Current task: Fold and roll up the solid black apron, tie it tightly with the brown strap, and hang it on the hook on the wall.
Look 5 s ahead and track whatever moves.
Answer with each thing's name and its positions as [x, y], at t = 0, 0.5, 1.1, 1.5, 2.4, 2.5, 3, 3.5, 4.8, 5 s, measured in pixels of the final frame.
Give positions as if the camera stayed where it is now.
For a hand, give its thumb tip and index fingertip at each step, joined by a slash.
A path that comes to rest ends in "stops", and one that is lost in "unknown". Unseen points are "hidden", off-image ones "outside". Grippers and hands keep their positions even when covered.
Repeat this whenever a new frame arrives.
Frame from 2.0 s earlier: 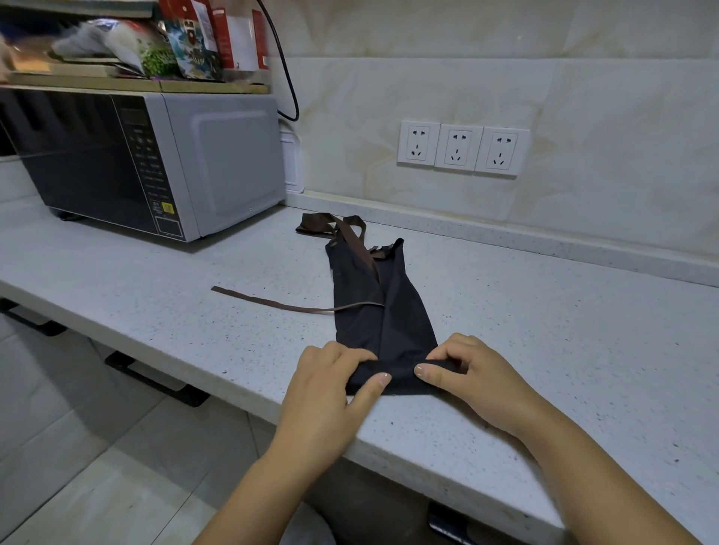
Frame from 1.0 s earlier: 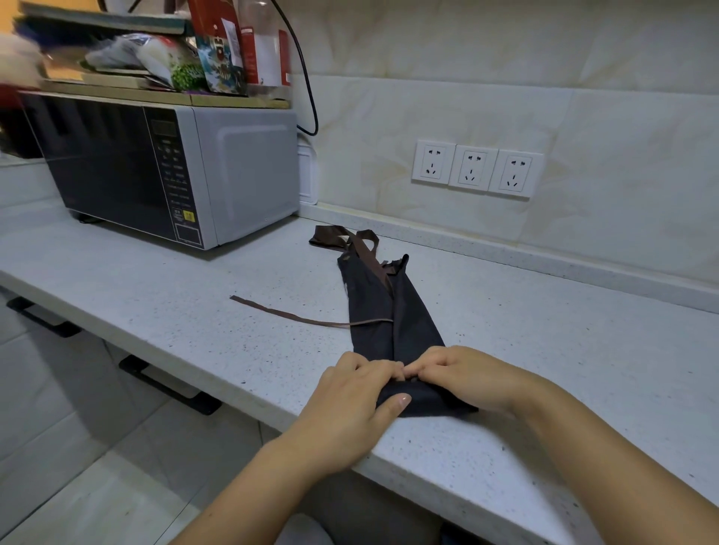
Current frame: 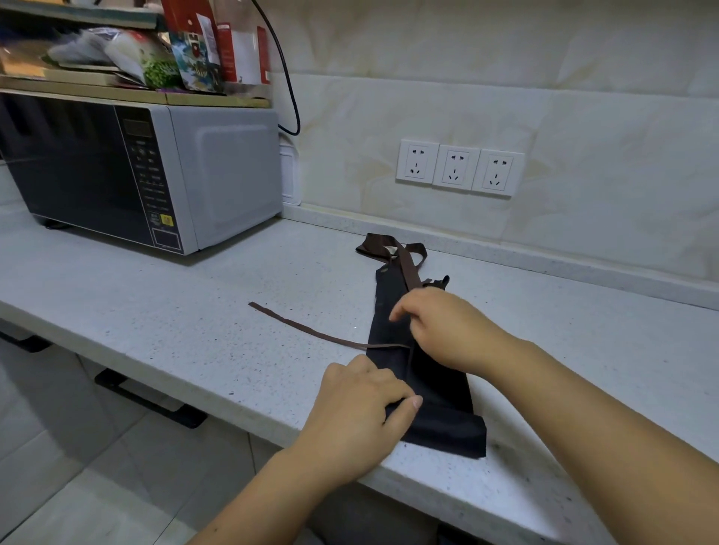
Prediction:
black apron with brown straps: [418, 362] [417, 349] [421, 343] [419, 342] [414, 346] [418, 351] [427, 349] [428, 349] [417, 330] [419, 329]
left hand: [418, 394]/[416, 402] [417, 395]/[450, 359] [416, 382]/[428, 347] [404, 365]/[395, 344] [402, 366]/[390, 337] [402, 365]/[389, 337] [405, 364]/[388, 322] [404, 365]/[392, 341] [410, 359]/[404, 353] [412, 353]/[398, 361]
right hand: [421, 311]/[395, 316] [422, 328]/[423, 339] [407, 357]/[424, 348] [413, 344]/[434, 325] [404, 294]/[404, 307] [424, 283]/[413, 298] [499, 345]/[489, 349] [519, 345]/[551, 298] [427, 317]/[425, 309] [445, 305]/[440, 316]

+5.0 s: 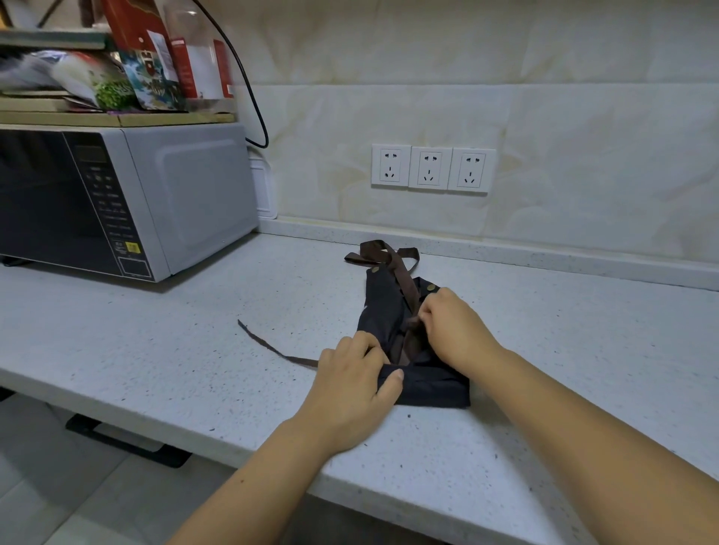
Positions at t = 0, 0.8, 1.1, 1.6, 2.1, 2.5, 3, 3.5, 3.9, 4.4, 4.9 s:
black apron with brown straps: [406, 339] [416, 340] [418, 341] [429, 350] [435, 344] [450, 348] [455, 340] [466, 364] stops
left hand: [400, 366]/[387, 374] [397, 347]/[393, 350] [391, 352]/[388, 354] [416, 354]/[409, 347] [415, 319]/[405, 343] [432, 324]/[419, 344] [438, 327]/[427, 337] [429, 351]/[434, 343] [438, 353]/[433, 368] [445, 345]/[435, 366] [446, 351]/[436, 364]
right hand: [431, 310]/[426, 323] [442, 350]/[477, 374] [447, 346]/[460, 358] [446, 348]/[462, 369] [447, 342]/[473, 366] [457, 324]/[477, 339] [448, 320]/[480, 340] [466, 332]/[484, 350] [441, 340]/[444, 341] [440, 337]/[451, 344] [440, 332]/[437, 315]

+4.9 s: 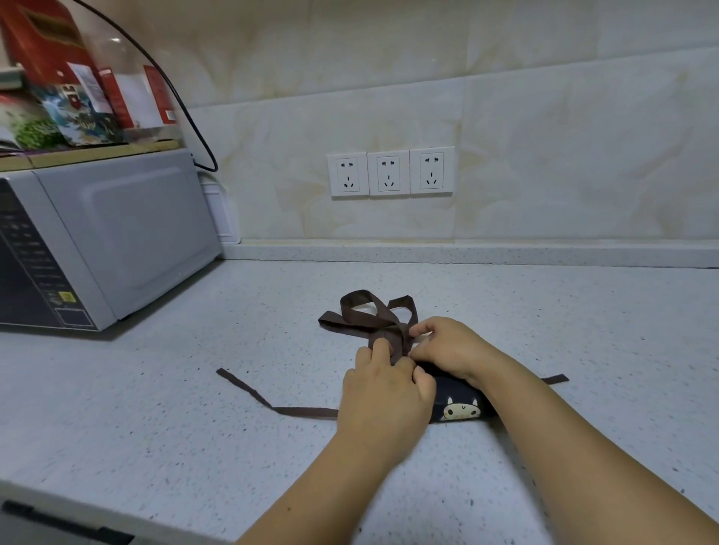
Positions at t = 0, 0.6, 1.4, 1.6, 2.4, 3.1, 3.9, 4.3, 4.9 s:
black apron with brown straps: [442, 391] [419, 389] [405, 386] [405, 386] [419, 369] [409, 351] [447, 388] [441, 383] [434, 381]
left hand: [413, 375]/[406, 390] [378, 361]/[379, 361] [368, 333]/[383, 328] [352, 352]/[376, 358] [424, 391]/[389, 359] [405, 380]/[386, 345] [433, 410]/[447, 346] [417, 404]/[439, 341] [420, 400]/[424, 349]
right hand: [409, 351]/[406, 332] [414, 370]/[441, 388] [410, 364]/[424, 386] [409, 361]/[420, 379] [439, 320]/[445, 347] [493, 318]/[488, 297] [446, 340]/[426, 335] [451, 332]/[431, 309] [442, 352]/[432, 311]

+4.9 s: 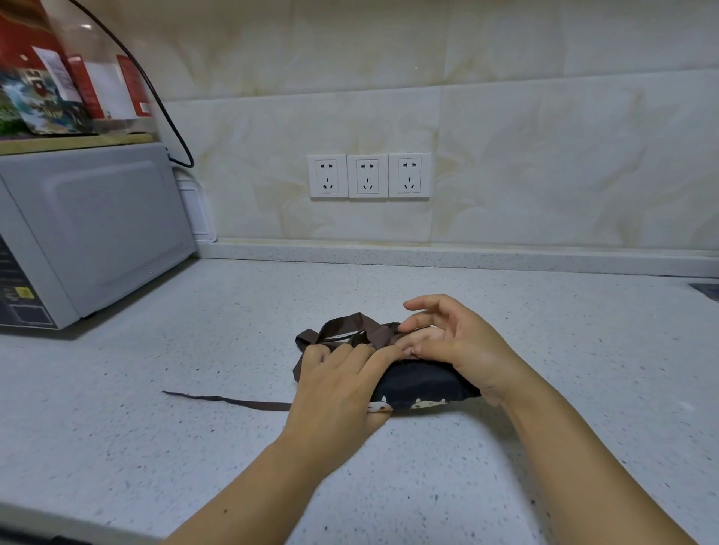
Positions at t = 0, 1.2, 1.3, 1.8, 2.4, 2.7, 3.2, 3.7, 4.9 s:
black apron with brown straps: [404, 380] [393, 375] [394, 376] [400, 377] [395, 375] [390, 368] [406, 383] [389, 364] [391, 369]
left hand: [391, 399]/[396, 349] [390, 393]/[380, 349] [387, 394]/[381, 350] [384, 385]/[384, 351] [365, 376]/[379, 347] [387, 382]/[374, 342] [386, 380]/[391, 348] [391, 382]/[382, 353] [390, 387]/[380, 349]
right hand: [413, 352]/[404, 312] [410, 324]/[382, 330] [402, 330]/[377, 349] [403, 340]/[429, 363] [405, 322]/[397, 337] [413, 322]/[429, 316] [405, 337]/[425, 337] [439, 295]/[443, 288] [415, 300]/[410, 326]

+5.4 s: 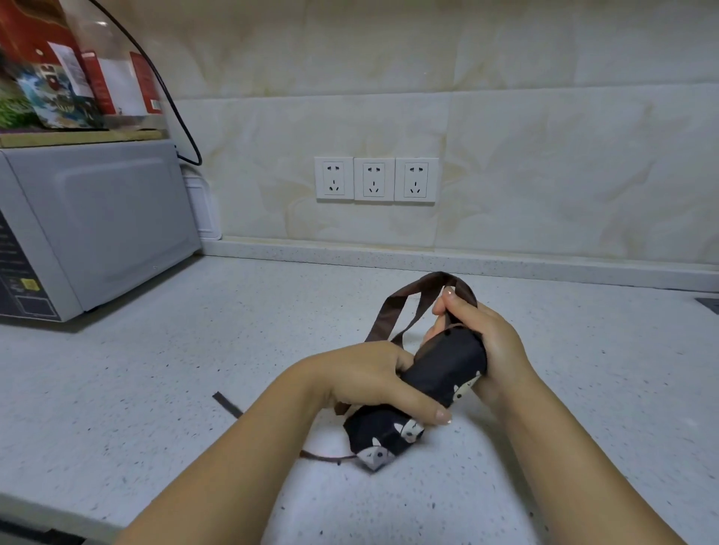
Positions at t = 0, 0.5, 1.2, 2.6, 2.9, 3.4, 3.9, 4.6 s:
black apron with brown straps: [425, 384] [337, 302] [359, 317] [381, 334] [383, 336] [390, 342] [391, 345] [388, 337]
left hand: [443, 411]/[431, 403] [359, 289]/[360, 294] [387, 317]/[380, 317] [401, 342]/[417, 325] [403, 342]/[418, 326] [412, 349]/[422, 331] [409, 353]/[423, 339] [411, 341]/[418, 332]
right hand: [450, 283]/[437, 305] [399, 339]/[392, 336] [410, 338]/[397, 353] [403, 325]/[405, 316] [408, 323]/[404, 319] [418, 321]/[406, 329] [420, 328]/[413, 341] [424, 318]/[417, 334]

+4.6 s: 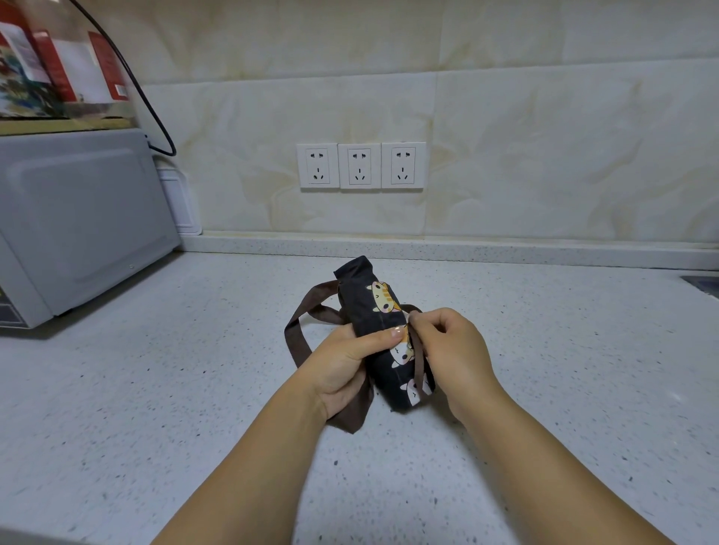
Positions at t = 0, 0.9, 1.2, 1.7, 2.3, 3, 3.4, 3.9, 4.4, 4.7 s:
black apron with brown straps: [381, 329] [400, 324] [390, 333] [394, 360] [393, 370] [395, 366] [400, 371] [385, 371] [390, 360] [393, 360]
left hand: [406, 332]/[412, 322] [415, 318]/[395, 349] [409, 320]/[374, 365] [385, 326]/[397, 311] [393, 334]/[415, 330] [400, 325]/[398, 347] [393, 332]/[394, 339] [385, 342]/[400, 336] [395, 332]/[393, 331] [394, 332]/[390, 328]
right hand: [418, 308]/[412, 324] [490, 296]/[471, 305] [418, 296]/[412, 310] [415, 307]/[411, 325] [387, 323]/[388, 327] [407, 322]/[402, 324] [392, 348]/[397, 348] [404, 335]/[385, 327] [408, 319]/[409, 340] [410, 325]/[417, 349]

